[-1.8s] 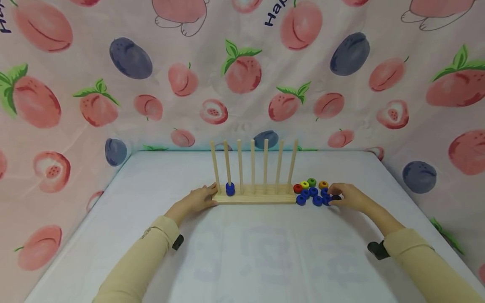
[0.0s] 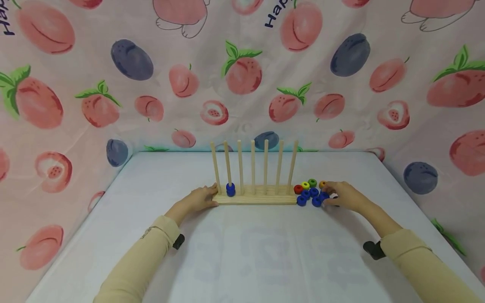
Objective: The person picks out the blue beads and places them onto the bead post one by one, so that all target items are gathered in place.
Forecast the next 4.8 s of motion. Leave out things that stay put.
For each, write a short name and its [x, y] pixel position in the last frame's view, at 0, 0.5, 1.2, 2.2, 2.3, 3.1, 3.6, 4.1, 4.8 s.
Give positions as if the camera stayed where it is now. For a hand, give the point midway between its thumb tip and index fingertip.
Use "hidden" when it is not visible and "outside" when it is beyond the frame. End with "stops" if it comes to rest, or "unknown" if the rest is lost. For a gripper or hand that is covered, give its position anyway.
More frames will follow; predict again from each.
blue bead: [324, 198] [314, 193] [300, 193] [269, 184] [265, 184] [240, 162] [228, 156] [228, 145] [228, 140]
right hand: [323, 197] [312, 194] [298, 193] [269, 186] [265, 185] [240, 166] [227, 156] [227, 146] [227, 140]

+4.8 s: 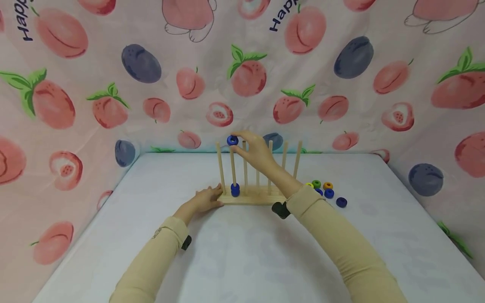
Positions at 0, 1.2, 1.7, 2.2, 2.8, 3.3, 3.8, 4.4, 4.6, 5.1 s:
blue bead: [233, 141] [234, 183] stops
right hand: [232, 141] [230, 143] [233, 140] [251, 157] [280, 171] [302, 178] [322, 180] [329, 186] [330, 189] [331, 194]

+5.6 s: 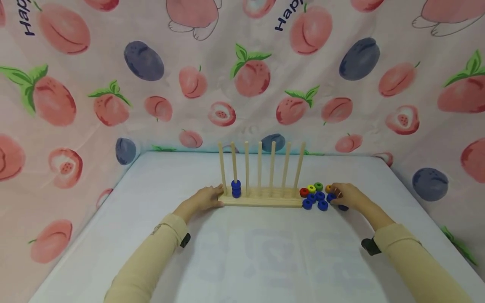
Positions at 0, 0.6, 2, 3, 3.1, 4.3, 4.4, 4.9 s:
blue bead: [331, 197] [334, 194] [333, 193] [310, 194] [307, 194] [290, 192] [289, 192] [281, 186]
right hand: [332, 197] [334, 195] [333, 192] [310, 195] [306, 194] [291, 192] [290, 191] [282, 186]

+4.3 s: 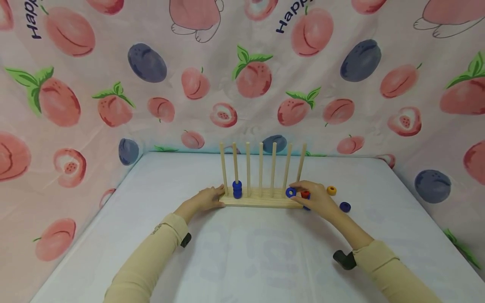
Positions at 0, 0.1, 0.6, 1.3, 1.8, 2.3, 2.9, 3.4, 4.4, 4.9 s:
blue bead: [291, 193] [290, 193] [281, 186] [267, 182] [257, 172] [250, 161] [241, 147] [236, 141] [234, 140] [237, 179]
right hand: [292, 192] [291, 192] [283, 187] [267, 184] [258, 173] [250, 163] [241, 148] [237, 142] [233, 140] [238, 140]

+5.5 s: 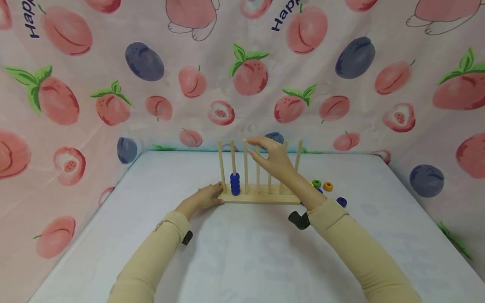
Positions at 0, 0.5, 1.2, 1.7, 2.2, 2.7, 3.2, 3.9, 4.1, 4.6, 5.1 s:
right hand: [249, 147] [276, 156] [301, 174] [311, 179] [315, 185] [322, 189] [328, 192] [326, 199] [324, 200] [320, 200] [320, 202]

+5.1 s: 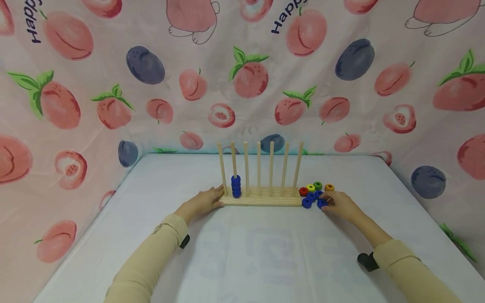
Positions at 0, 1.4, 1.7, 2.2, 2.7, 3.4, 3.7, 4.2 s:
blue bead: [322, 203] [317, 202] [316, 202] [313, 201] [306, 200] [292, 201] [284, 199] [276, 194]
right hand: [321, 204] [315, 202] [315, 202] [312, 201] [306, 200] [292, 202] [284, 199] [276, 194]

